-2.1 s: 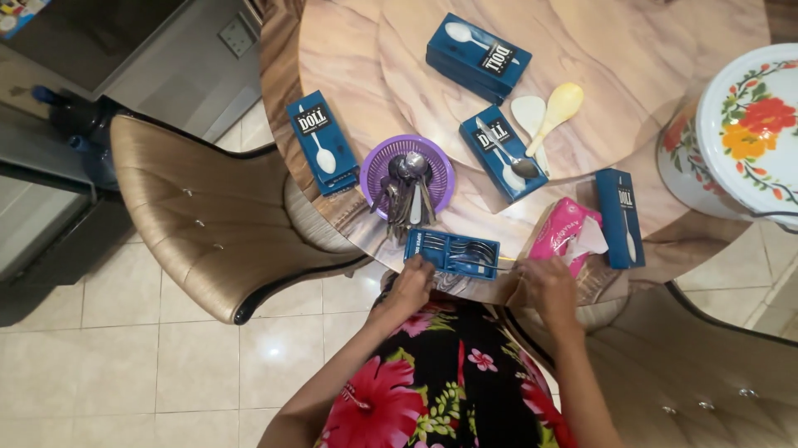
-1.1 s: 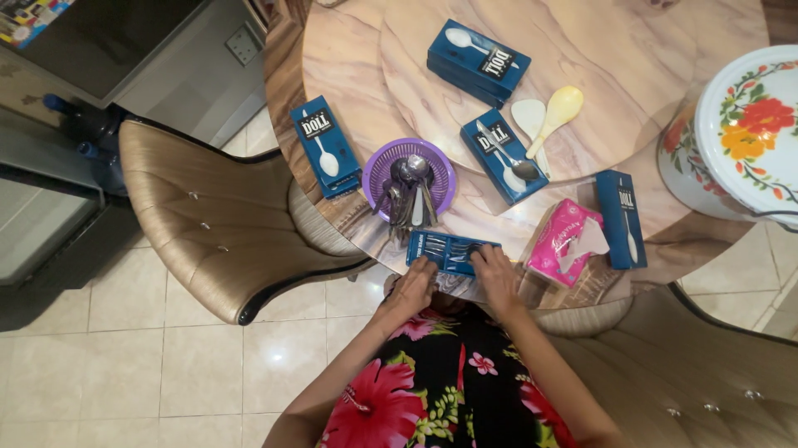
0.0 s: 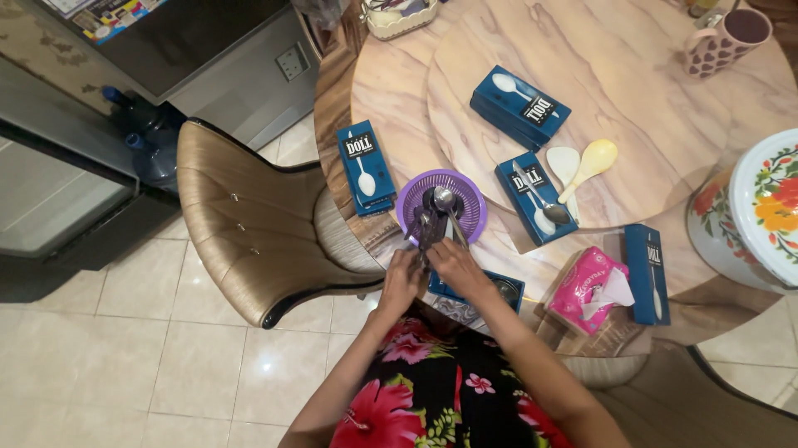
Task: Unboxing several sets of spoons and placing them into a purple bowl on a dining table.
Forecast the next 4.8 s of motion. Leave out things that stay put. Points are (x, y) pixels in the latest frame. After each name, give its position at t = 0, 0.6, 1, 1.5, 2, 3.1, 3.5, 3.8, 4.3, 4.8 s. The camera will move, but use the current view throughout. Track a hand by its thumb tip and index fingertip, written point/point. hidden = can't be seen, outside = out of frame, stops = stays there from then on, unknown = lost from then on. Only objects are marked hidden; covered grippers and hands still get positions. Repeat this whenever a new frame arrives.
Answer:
metal spoon: hidden hidden (442, 204) (479, 266) (515, 301) (486, 283) (483, 282) hidden hidden hidden
metal spoon: hidden hidden hidden (472, 263) (457, 243) (454, 255) (449, 274) (436, 310) (474, 292) (504, 309)
left hand: (420, 270)/(423, 252) (449, 237)/(444, 217) (435, 216)/(436, 220) (473, 255)/(475, 255) (448, 238)/(450, 238) (443, 247)/(444, 248) (444, 266)/(444, 269) (438, 296)/(439, 295) (461, 277)/(463, 269) (451, 306)/(453, 296)
right hand: (433, 254)/(430, 256) (438, 228)/(431, 228) (457, 222)/(452, 203) (496, 266)/(493, 264) (545, 310)/(538, 307) (511, 315)/(505, 304) (491, 303)/(495, 295) (483, 292)/(494, 290) (491, 305)/(490, 293) (529, 325)/(525, 314)

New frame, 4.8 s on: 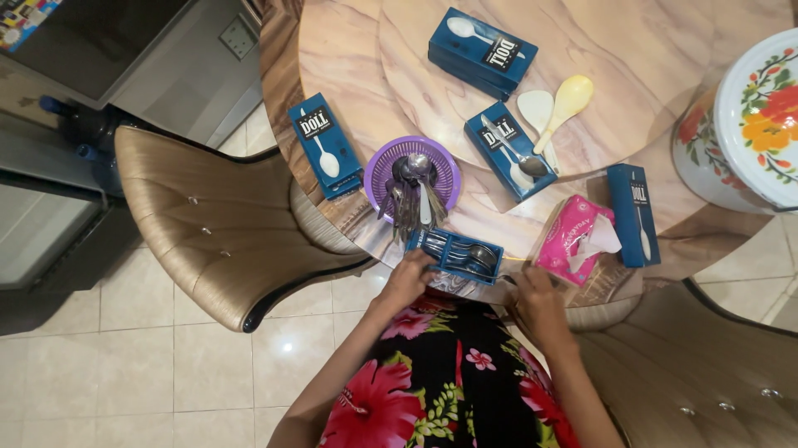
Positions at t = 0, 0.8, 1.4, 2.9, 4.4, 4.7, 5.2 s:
blue DOLL spoon box lid: (633, 214) (633, 214) (632, 205) (477, 273) (518, 272) (473, 261) (469, 257)
metal spoon: (489, 273) (462, 264) hidden hidden hidden hidden hidden
left hand: (435, 277)/(436, 267) (435, 276)/(436, 273) (425, 272)/(437, 271) (423, 240)/(437, 231) (497, 328)/(493, 319) (418, 260)/(420, 267) (438, 262)/(427, 245)
right hand: (515, 285)/(510, 275) (480, 278)/(478, 263) (644, 215)/(661, 218) (490, 308)/(512, 254) (501, 303)/(528, 255) (467, 291)/(461, 251) (463, 283)/(458, 246)

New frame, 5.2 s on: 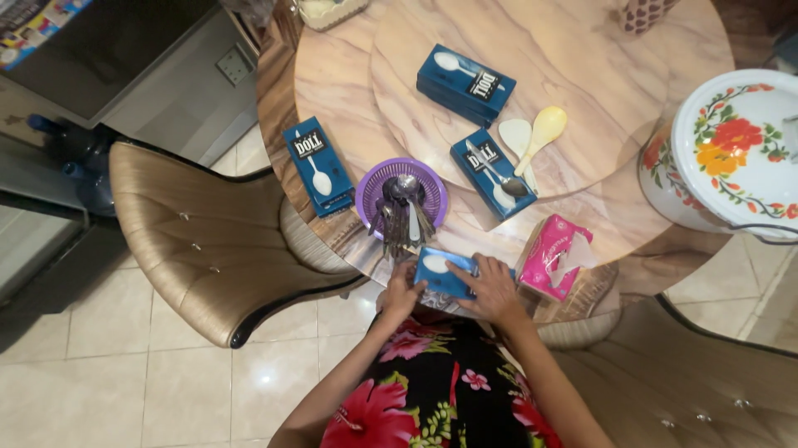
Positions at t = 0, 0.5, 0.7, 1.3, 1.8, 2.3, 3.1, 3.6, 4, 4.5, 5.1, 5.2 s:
blue DOLL spoon box lid: (458, 275) (457, 277) (460, 282) (463, 229) (470, 80) (483, 53) (546, 119) (529, 89) (485, 72) (471, 68) stops
left hand: (428, 280)/(417, 263) (444, 276)/(430, 272) (447, 278)/(436, 268) (428, 223)/(420, 217) (324, 169)/(335, 165) (356, 160)/(337, 135) (446, 105)/(481, 65) (446, 95)/(478, 60) (389, 107)/(375, 58) (322, 202)/(315, 174) (339, 214)/(334, 191) (349, 215)/(346, 193)
right hand: (452, 300)/(448, 263) (451, 300)/(451, 264) (454, 312)/(455, 270) (523, 238)/(520, 221) (510, 103)/(527, 98) (522, 84)/(523, 84) (588, 167)/(599, 162) (565, 128)/(578, 126) (522, 95)/(532, 94) (507, 83)/(530, 84) (460, 193)/(474, 148) (463, 191)/(468, 145)

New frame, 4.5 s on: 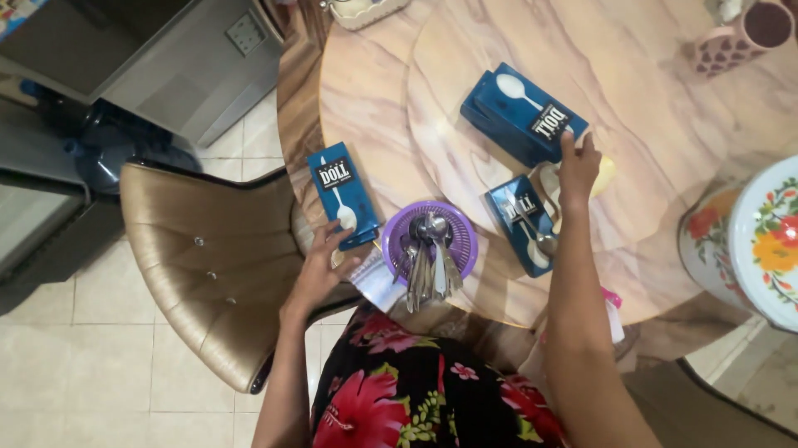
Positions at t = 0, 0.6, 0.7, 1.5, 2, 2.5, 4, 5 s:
blue DOLL box lid with metal spoon attached: (525, 224) (528, 220) (528, 221) (536, 214) (542, 265) (540, 321) (536, 202) (541, 206)
blue spoon box tray: hidden hidden hidden hidden (530, 271) (541, 336) (509, 336) (523, 342)
left hand: (360, 262)/(354, 229) (377, 276)/(373, 248) (389, 280)/(387, 254) (497, 254)/(496, 224) (530, 292)/(526, 252) (536, 355)/(538, 290) (503, 338)/(485, 329) (400, 293)/(397, 293)
right hand: (570, 132)/(593, 132) (502, 250)/(525, 206) (505, 246)/(518, 201) (535, 215)/(547, 184) (543, 263)/(562, 231) (531, 332)/(575, 292) (513, 224)/(531, 186) (421, 267)/(417, 265)

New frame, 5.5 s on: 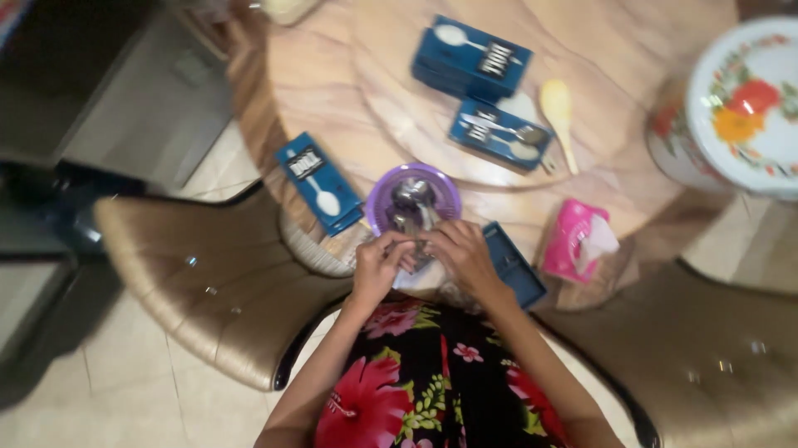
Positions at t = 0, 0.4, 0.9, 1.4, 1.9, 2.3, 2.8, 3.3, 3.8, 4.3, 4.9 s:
bunch of metal spoons: (418, 246) (526, 312) (546, 315) (538, 306) (551, 310) (545, 308) (548, 315) (545, 313) (536, 303) (521, 284) (561, 308)
left hand: (411, 242)/(416, 241) (498, 298)/(501, 287) (477, 303)/(496, 285) (468, 308)/(494, 288) (473, 306)/(496, 286) (477, 305)/(497, 288) (481, 310)/(499, 285) (484, 311)/(500, 285) (490, 313)/(502, 288) (484, 312)/(499, 289) (485, 310)/(499, 282)
right hand: (429, 247)/(424, 238) (544, 326)/(545, 312) (571, 344)/(571, 334) (558, 320)/(559, 310) (578, 338)/(578, 330) (565, 324)/(565, 315) (567, 330)/(567, 319) (565, 328)/(563, 318) (552, 317)/(553, 300) (530, 296)/(533, 281) (587, 321)/(583, 315)

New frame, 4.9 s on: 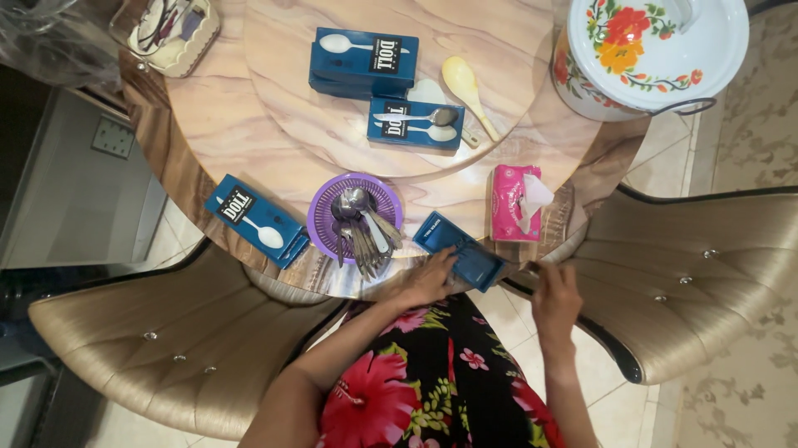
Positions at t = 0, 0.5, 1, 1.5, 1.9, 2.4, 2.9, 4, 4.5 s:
bunch of metal spoons: (516, 266) (511, 272) (510, 274) (509, 276) (497, 268) (497, 267) (482, 252) hidden hidden
left hand: (451, 290)/(457, 259) (457, 285)/(457, 256) (458, 285)/(456, 256) (458, 282)/(455, 255) (457, 285)/(455, 254) (457, 287)/(457, 253) (451, 284)/(447, 243) (377, 280)/(380, 272) (351, 278)/(356, 269)
right hand: (543, 271)/(537, 266) (534, 278)/(528, 270) (535, 280)/(527, 272) (534, 282)/(527, 274) (520, 271)/(515, 263) (521, 267)/(515, 261) (496, 248)/(492, 243) (391, 242)/(378, 239) (364, 266)/(347, 251)

